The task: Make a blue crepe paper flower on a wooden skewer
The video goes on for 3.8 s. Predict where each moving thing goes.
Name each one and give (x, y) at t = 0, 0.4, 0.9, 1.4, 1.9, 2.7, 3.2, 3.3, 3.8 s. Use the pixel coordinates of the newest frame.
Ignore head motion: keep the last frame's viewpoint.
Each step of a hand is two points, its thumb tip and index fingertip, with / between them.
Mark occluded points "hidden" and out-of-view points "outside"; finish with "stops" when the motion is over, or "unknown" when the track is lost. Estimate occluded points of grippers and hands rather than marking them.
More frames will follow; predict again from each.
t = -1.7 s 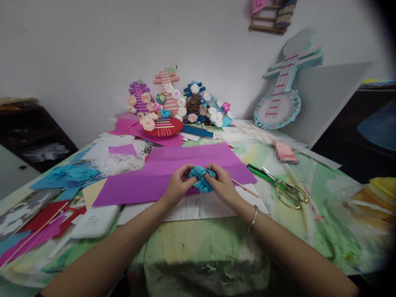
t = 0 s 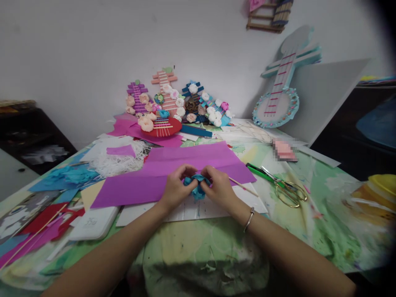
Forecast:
blue crepe paper flower: (197, 186) (199, 187) (199, 182) (199, 183) (196, 184) (197, 187) (200, 182) (200, 178) (196, 176)
left hand: (196, 180)/(197, 173) (195, 177)/(197, 173) (203, 183)/(199, 174) (200, 179)/(198, 176) (198, 180)/(195, 178) (194, 181)/(197, 180) (201, 180)/(197, 165) (204, 184)/(198, 167) (198, 176)/(196, 170)
right hand: (204, 182)/(201, 179) (203, 179)/(200, 177) (209, 177)/(207, 174) (203, 179)/(200, 175) (202, 181)/(203, 180) (204, 183)/(201, 181) (208, 176)/(204, 174) (209, 174)/(208, 173) (207, 179)/(204, 171)

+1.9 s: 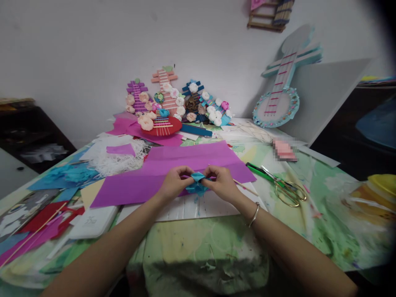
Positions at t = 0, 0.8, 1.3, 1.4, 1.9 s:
blue crepe paper flower: (197, 183) (197, 187) (200, 181) (201, 177) (197, 175)
left hand: (199, 179)/(196, 177) (195, 181)/(197, 179) (201, 179)/(197, 164) (204, 183)/(198, 166) (198, 175)/(196, 169)
right hand: (203, 180)/(203, 179) (204, 182)/(201, 181) (208, 175)/(205, 173) (209, 174)/(209, 173) (208, 178)/(205, 171)

